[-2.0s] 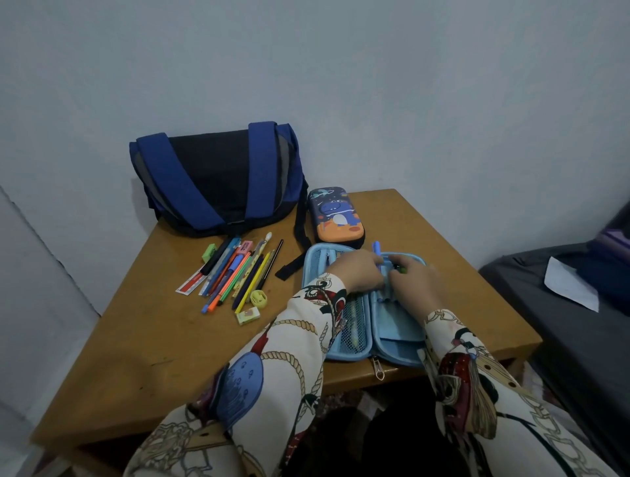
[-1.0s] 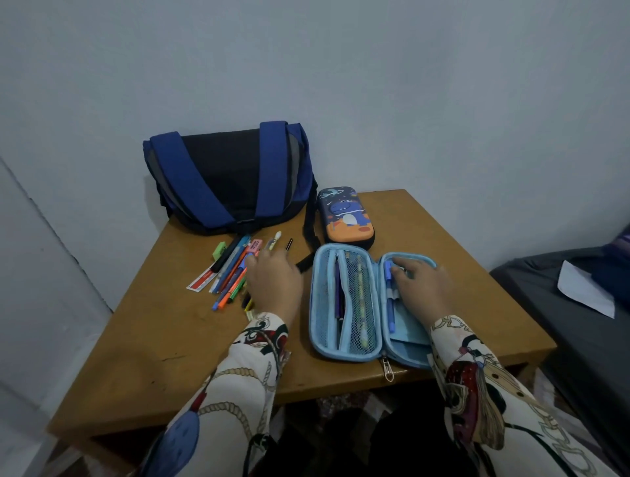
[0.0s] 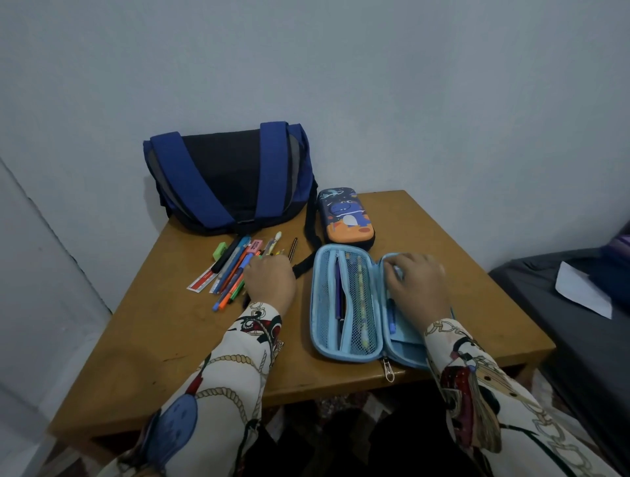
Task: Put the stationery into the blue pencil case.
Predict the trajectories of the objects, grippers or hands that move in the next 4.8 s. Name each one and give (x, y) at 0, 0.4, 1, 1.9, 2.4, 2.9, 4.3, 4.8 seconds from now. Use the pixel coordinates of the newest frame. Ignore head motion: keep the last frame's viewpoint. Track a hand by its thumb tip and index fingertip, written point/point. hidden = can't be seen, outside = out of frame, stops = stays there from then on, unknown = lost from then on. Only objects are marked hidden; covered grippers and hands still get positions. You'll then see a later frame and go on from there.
black pencil: (291, 251) (321, 265) (339, 277) (343, 292) (342, 292) (342, 296) stops
left hand: (285, 264)/(281, 271) (329, 273)/(323, 271) (344, 287)/(340, 281) (336, 291)/(333, 286) (324, 297)/(324, 301) (325, 277)/(321, 286) (328, 293)/(325, 283) (329, 278)/(331, 283)
right hand: (386, 265)/(384, 267) (341, 280)/(359, 293) (358, 275)/(363, 292) stops

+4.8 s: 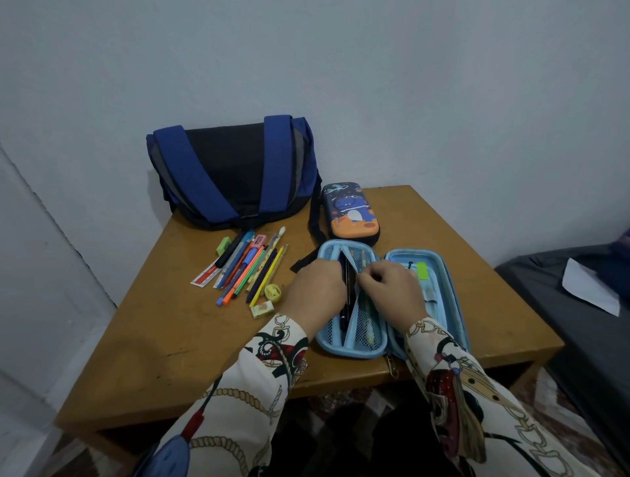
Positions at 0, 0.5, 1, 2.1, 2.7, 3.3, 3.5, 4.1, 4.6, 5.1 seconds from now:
yellow pencil: (261, 275) (282, 251) hidden hidden hidden (333, 301) (333, 301) (332, 300) (330, 292) (330, 292)
yellow pencil: (269, 275) (269, 275) (297, 251) (286, 264) (286, 264) (286, 264) (286, 264) (286, 264) (292, 258) (297, 252)
left hand: (333, 274)/(335, 278) (271, 265)/(267, 265) (284, 267)/(281, 261) (343, 274)/(342, 283) (327, 277)/(331, 271) (314, 276)/(341, 268) (313, 276)/(338, 271) (332, 277)/(326, 273) (299, 258)/(301, 253) (291, 260)/(293, 252)

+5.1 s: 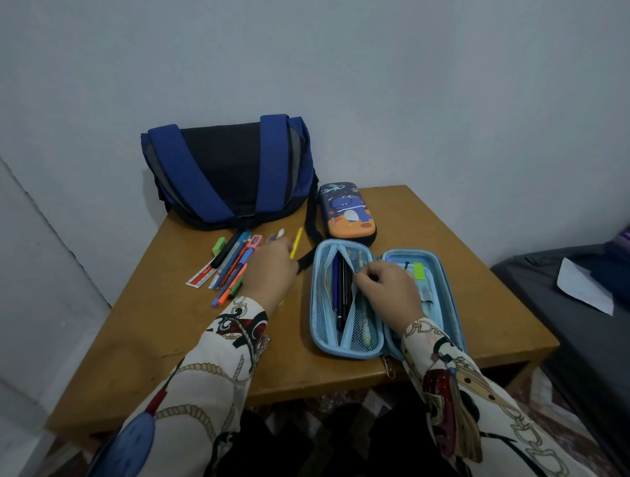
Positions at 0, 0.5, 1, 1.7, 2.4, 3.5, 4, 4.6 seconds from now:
yellow pencil: (293, 252) (332, 275) (329, 273) hidden hidden hidden hidden hidden
dark navy pen: (259, 278) (259, 278) (259, 278) (270, 259) (295, 237) (405, 283) (405, 297) (404, 295)
left hand: (287, 260)/(289, 252) (344, 291)/(341, 298) (334, 285)/(328, 287) (257, 268)/(259, 265) (293, 243)/(289, 250) (399, 278)/(395, 253) (400, 278)/(401, 279) (390, 271)/(387, 265)
right hand: (358, 272)/(364, 291) (358, 272)/(366, 291) (357, 272)/(361, 291) (357, 272)/(364, 292) (388, 246)/(384, 261) (414, 256)/(407, 270) (413, 257)/(407, 272) (403, 263)/(394, 254)

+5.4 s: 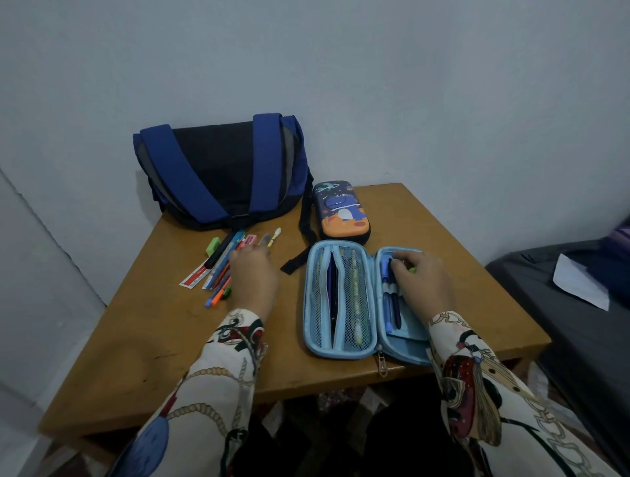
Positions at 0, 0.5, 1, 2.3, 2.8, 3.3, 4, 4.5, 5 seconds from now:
patterned yellow pencil with white cap: (271, 241) (265, 249) (321, 291) (332, 297) stops
clear pen with yellow tip: (265, 240) (265, 240) (265, 240) (265, 240) (265, 240) (265, 240) (258, 247) (321, 226) (395, 236)
left hand: (260, 256)/(266, 243) (259, 258)/(261, 257) (325, 294)/(323, 290) (336, 292)/(333, 279) (318, 290)/(331, 287) (269, 263)/(276, 258) (250, 268)/(245, 263) (328, 245)/(324, 241) (394, 257)/(392, 258)
right hand: (398, 258)/(390, 254) (382, 258)/(381, 260) (342, 261)/(359, 275) (349, 265)/(356, 282) (347, 266)/(355, 282) (347, 267)/(356, 284) (347, 259)/(359, 281) (416, 273)/(410, 272) (420, 274)/(413, 272)

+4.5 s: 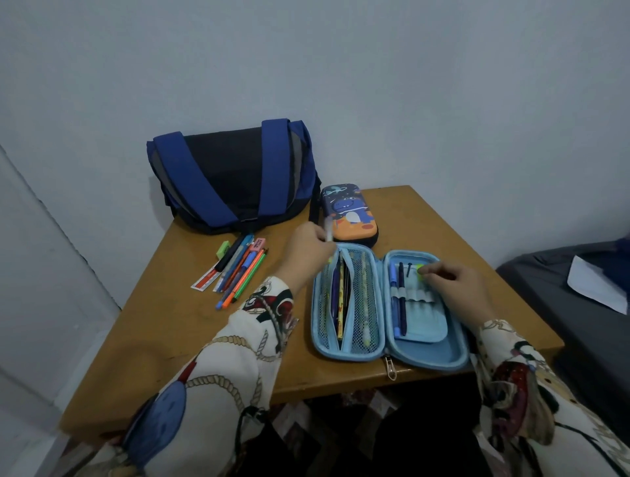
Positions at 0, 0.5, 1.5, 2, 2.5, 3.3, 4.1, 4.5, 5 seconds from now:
clear pen with yellow tip: (329, 229) (403, 238) (401, 256) (406, 265) (405, 267) (411, 299) (412, 299) (412, 299) hidden
left hand: (335, 248)/(332, 244) (401, 260)/(400, 261) (408, 269)/(405, 250) (410, 266)/(399, 229) (410, 265)/(400, 231) (417, 281)/(411, 251) (340, 253)/(341, 245) (302, 267)/(306, 277) (276, 304)/(264, 286)
right hand: (425, 275)/(418, 275) (429, 276)/(421, 275) (427, 276)/(419, 275) (428, 276)/(419, 276) (424, 277)/(418, 275) (420, 279)/(420, 276) (420, 280)/(419, 278) (420, 267)/(417, 275) (339, 272)/(359, 283)

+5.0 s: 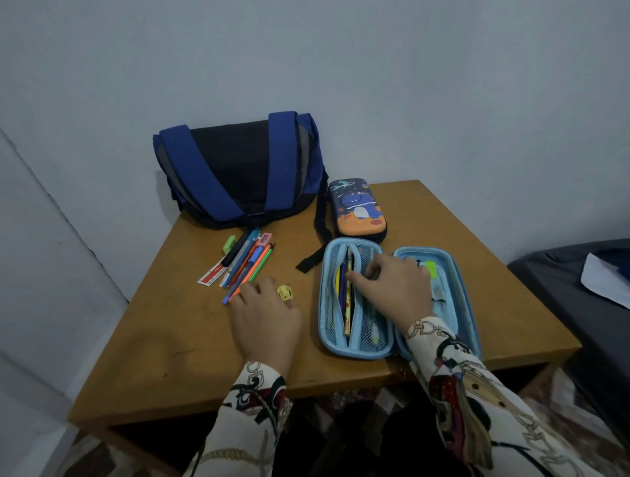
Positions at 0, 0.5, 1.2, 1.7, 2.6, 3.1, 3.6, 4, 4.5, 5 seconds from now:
round yellow sharpener: (285, 293) (303, 255) stops
green pencil: (260, 266) (260, 266) (270, 261) (333, 268) (311, 287) stops
orange pencil: (254, 267) (254, 267) (254, 267) (254, 267) (254, 267) (259, 260) (282, 253) (345, 276) (357, 294) (370, 295)
left hand: (283, 300)/(271, 282) (291, 259)/(294, 251) (267, 264)/(261, 265) (340, 269)/(340, 280) (292, 254)/(294, 255) (251, 267)/(249, 270) (279, 263)/(284, 267) (338, 277)/(343, 289) (354, 287)/(364, 278) (357, 304)/(358, 295)
right hand: (348, 268)/(368, 279) (362, 269)/(366, 285) stops

